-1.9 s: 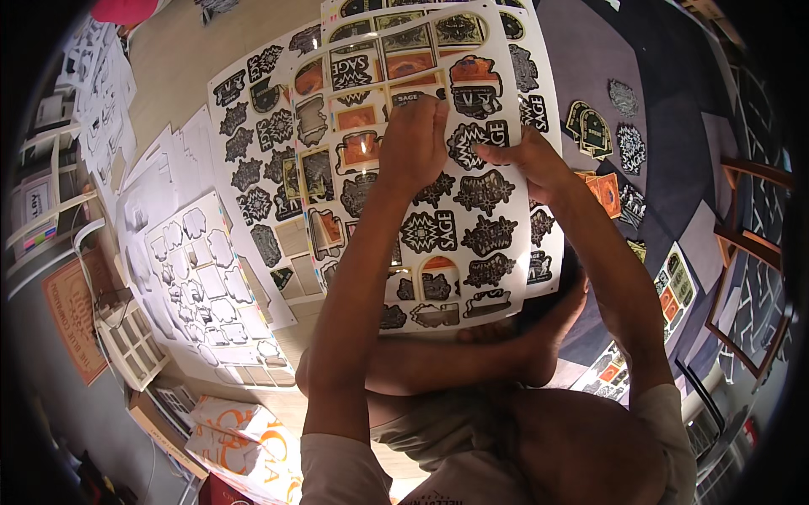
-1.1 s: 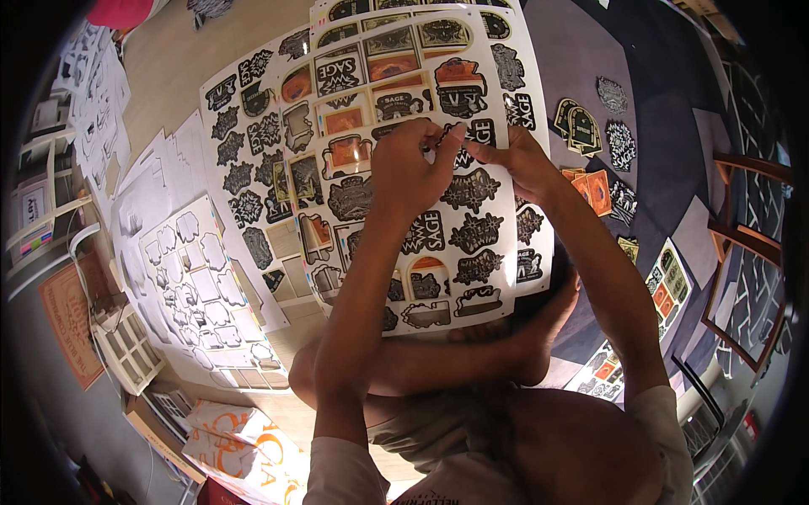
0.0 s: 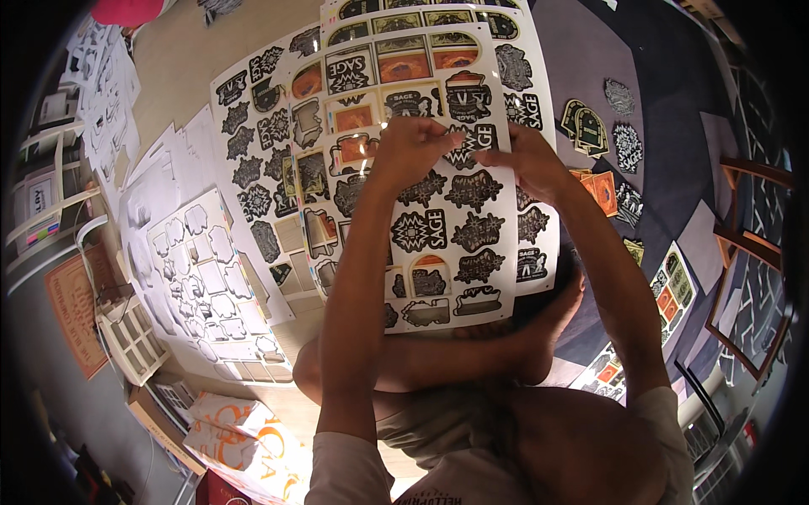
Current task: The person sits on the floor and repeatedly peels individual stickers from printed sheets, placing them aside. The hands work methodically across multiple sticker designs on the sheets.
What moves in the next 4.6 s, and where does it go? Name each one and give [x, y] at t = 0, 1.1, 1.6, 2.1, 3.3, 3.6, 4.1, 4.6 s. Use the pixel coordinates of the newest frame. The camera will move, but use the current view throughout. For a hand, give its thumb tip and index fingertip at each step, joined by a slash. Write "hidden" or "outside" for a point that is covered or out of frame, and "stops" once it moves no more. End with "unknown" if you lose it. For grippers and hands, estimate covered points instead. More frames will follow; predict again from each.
black and white SAGE starburst sticker: [469, 145] [474, 150] [473, 151] [471, 153] [485, 165] [491, 164] [471, 169] [470, 167]
left hand: [461, 141]/[443, 145] [464, 149]/[453, 150] [462, 149]/[449, 152] [464, 156]/[454, 151] [482, 172]/[471, 164] [484, 178]/[480, 169] [490, 162]/[457, 144] [489, 157]/[462, 148]
right hand: [476, 153]/[472, 136] [488, 118]/[482, 130] [487, 119]/[482, 131] [490, 119]/[484, 129] [501, 142]/[491, 140] [508, 149]/[497, 145] [492, 140]/[484, 147] [489, 136]/[481, 144]

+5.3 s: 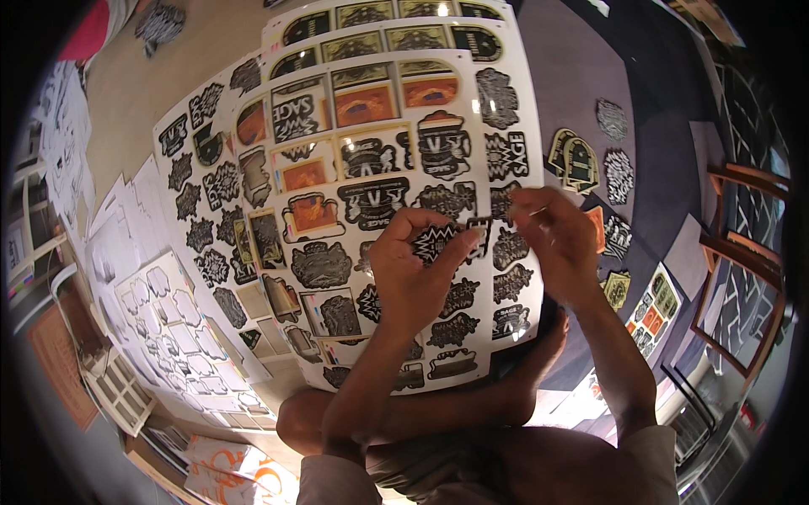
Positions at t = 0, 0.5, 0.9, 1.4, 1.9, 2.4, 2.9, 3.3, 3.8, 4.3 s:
large white die-cut sticker sheet: [377, 235] [377, 235] [377, 235] [377, 235] [377, 235] [377, 235] [377, 235] [371, 238] [385, 257] [371, 227]
black and white SAGE starburst sticker: [445, 242] [592, 226] [622, 204] [583, 272] [572, 294] [616, 233] [620, 180] stops
black and white SAGE starburst sticker: [372, 302] [372, 302] [372, 302] [372, 302] [372, 302] [372, 302] [372, 302] [384, 293] [402, 315] [391, 286]
dark gray ornate badge sticker: [321, 264] [321, 264] [321, 264] [321, 264] [321, 264] [321, 264] [321, 264] [316, 258] [332, 283] [315, 249]
left hand: [469, 235]/[442, 226] [434, 257]/[415, 224] [322, 322]/[313, 315] [287, 393]/[283, 389] [327, 409]/[313, 403] [318, 381]/[313, 378] [314, 369]/[301, 364] [352, 362]/[337, 353] [383, 297]/[364, 290] [371, 269]/[375, 273]
right hand: [515, 216]/[511, 196] [606, 244]/[603, 242] [630, 224]/[628, 224] [594, 287]/[589, 286] [576, 300]/[572, 303] [627, 248]/[620, 245] [613, 220]/[612, 214] [475, 335]/[490, 317] [503, 345]/[490, 328] [467, 275]/[463, 250]

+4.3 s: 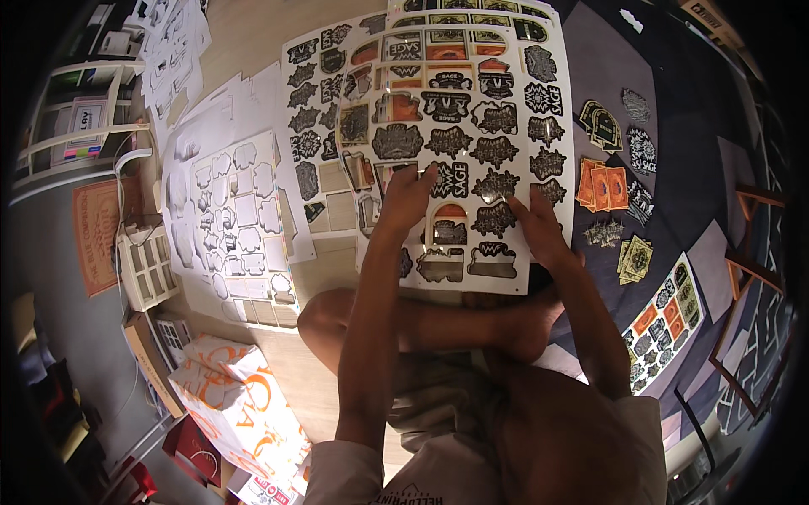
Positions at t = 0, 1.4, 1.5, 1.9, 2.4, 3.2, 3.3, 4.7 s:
dark gray ornate badge sticker: [397, 141] [393, 150] [392, 150] [394, 152] [392, 152] [390, 156] [390, 157] [397, 146]
left hand: [435, 168]/[437, 179] [418, 155]/[433, 166] [417, 156]/[430, 168] [420, 153]/[431, 161] [444, 176]/[440, 178] [443, 179]/[440, 182] [443, 178]/[440, 181] [454, 173]/[453, 173]
right hand: [510, 196]/[509, 181] [449, 184]/[461, 153] [444, 187]/[455, 154] [447, 189]/[456, 155] [454, 204]/[462, 167] [443, 209]/[460, 162] [444, 208]/[460, 161] [478, 192]/[465, 173]

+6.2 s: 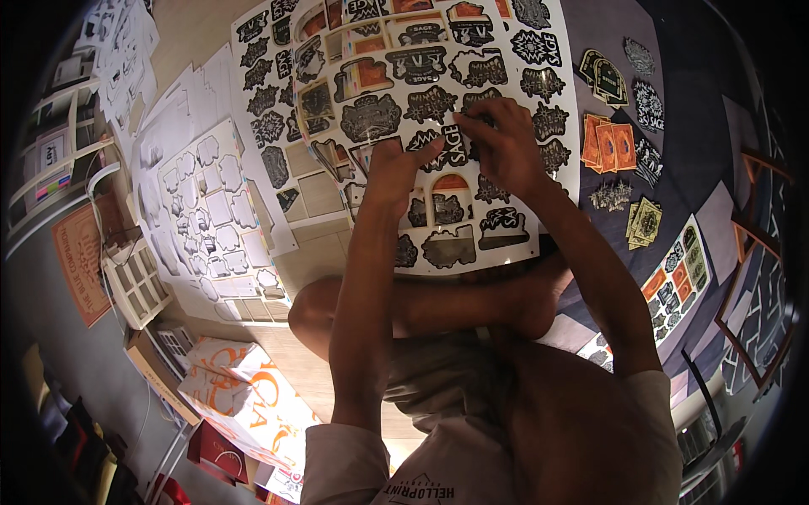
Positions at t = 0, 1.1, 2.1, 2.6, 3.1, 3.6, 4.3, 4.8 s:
black and white SAGE starburst sticker: [437, 148] [436, 148] [440, 146] [437, 147] [436, 143] [630, 135] [647, 106] [647, 106]
left hand: [443, 140]/[440, 133] [444, 146]/[435, 131] [445, 163]/[433, 155] [440, 176]/[431, 152] [439, 177]/[432, 151] [432, 164]/[426, 146] [391, 139]/[414, 149] [399, 133]/[413, 124]
right hand: [488, 140]/[459, 117] [428, 128]/[462, 104] [440, 163]/[443, 152] [436, 165]/[443, 155] [432, 156]/[449, 153] [625, 145]/[620, 138] [509, 111]/[499, 116] [515, 117]/[508, 110]

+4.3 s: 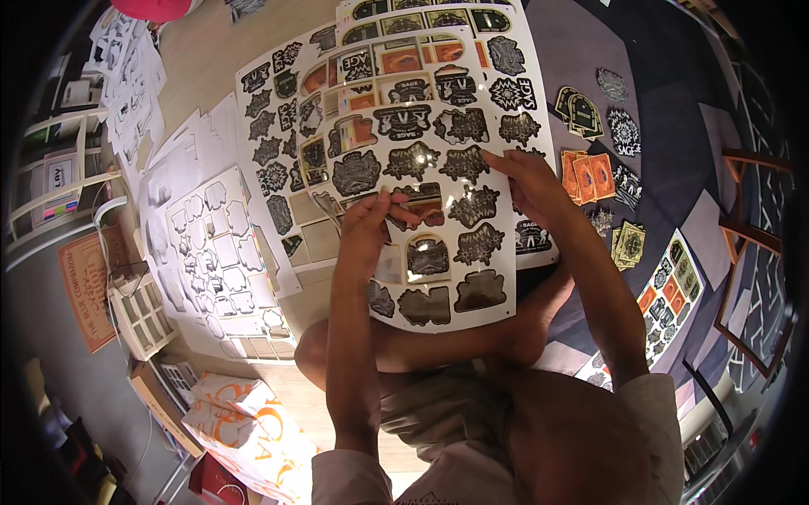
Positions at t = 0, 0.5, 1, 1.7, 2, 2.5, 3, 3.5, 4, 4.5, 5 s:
large white die-cut sticker sheet: [407, 153] [425, 153] [429, 145] [427, 149] [430, 150] [437, 152] [432, 158] [423, 162] [427, 163] [428, 155] [421, 165]
dark gray ornate badge sticker: [356, 173] [375, 172] [382, 156] [390, 162] [393, 163] [394, 164] [389, 172] [387, 184] [389, 184] [390, 171] [382, 204]
left hand: [385, 190]/[406, 198] [392, 185]/[404, 175] [374, 152]/[381, 144] [383, 152]/[387, 145] [387, 147]/[389, 146] [387, 156]/[391, 152] [380, 169]/[386, 156] [363, 188]/[378, 172] [368, 189]/[380, 171] [382, 176]/[387, 157] [329, 199]/[379, 203]
right hand: [490, 158]/[481, 162] [496, 162]/[491, 155] [518, 137]/[531, 126] [401, 141]/[387, 135] [400, 136]/[393, 135] [400, 127]/[393, 124] [421, 168]/[416, 153] [420, 196]/[418, 175] [425, 171]/[414, 166] [421, 157]/[417, 155] [410, 205]/[398, 180]

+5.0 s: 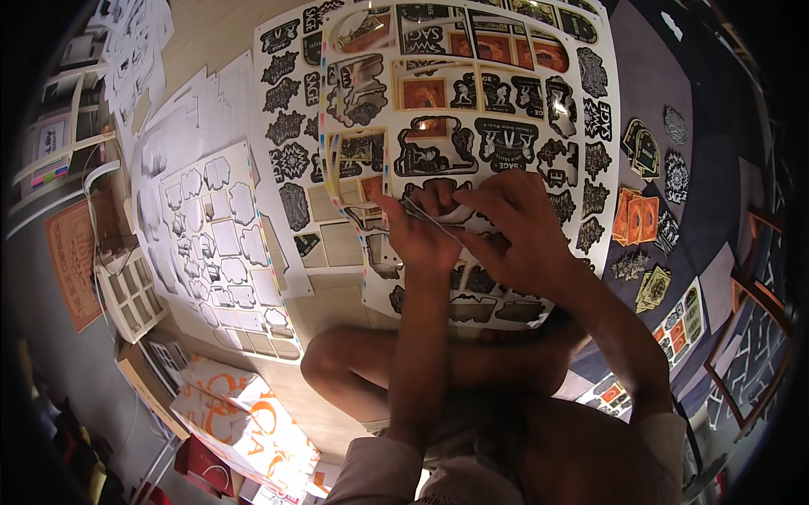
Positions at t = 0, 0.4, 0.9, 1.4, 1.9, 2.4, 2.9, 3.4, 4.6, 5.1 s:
large white die-cut sticker sheet: [480, 179] [480, 186] [485, 177] [491, 165] [492, 163] [502, 168] [500, 169] [499, 167] [494, 169] [494, 162]
orange rectangular sticker: [437, 223] [435, 236] [440, 232] [591, 225] [659, 241] [642, 219] stops
dark gray ornate badge sticker: [427, 217] [432, 226] [431, 199] [430, 175] [430, 172] [448, 172] [458, 168] [455, 171] [511, 173] [668, 232]
left hand: [362, 201]/[424, 217] [358, 209]/[416, 228] [376, 194]/[422, 199] [414, 179]/[420, 150] [415, 176]/[423, 152] [445, 171]/[444, 147] [444, 173]/[458, 154] [409, 177]/[437, 153] [428, 164]/[442, 153] [419, 167]/[430, 164]
right hand: [467, 231]/[462, 202] [480, 246]/[475, 234] [497, 263]/[488, 256] [607, 259]/[608, 257] [666, 259]/[668, 253] [599, 206]/[606, 192] [472, 173]/[476, 165] [464, 178]/[476, 175] [522, 181]/[520, 182] [673, 242]/[669, 239]

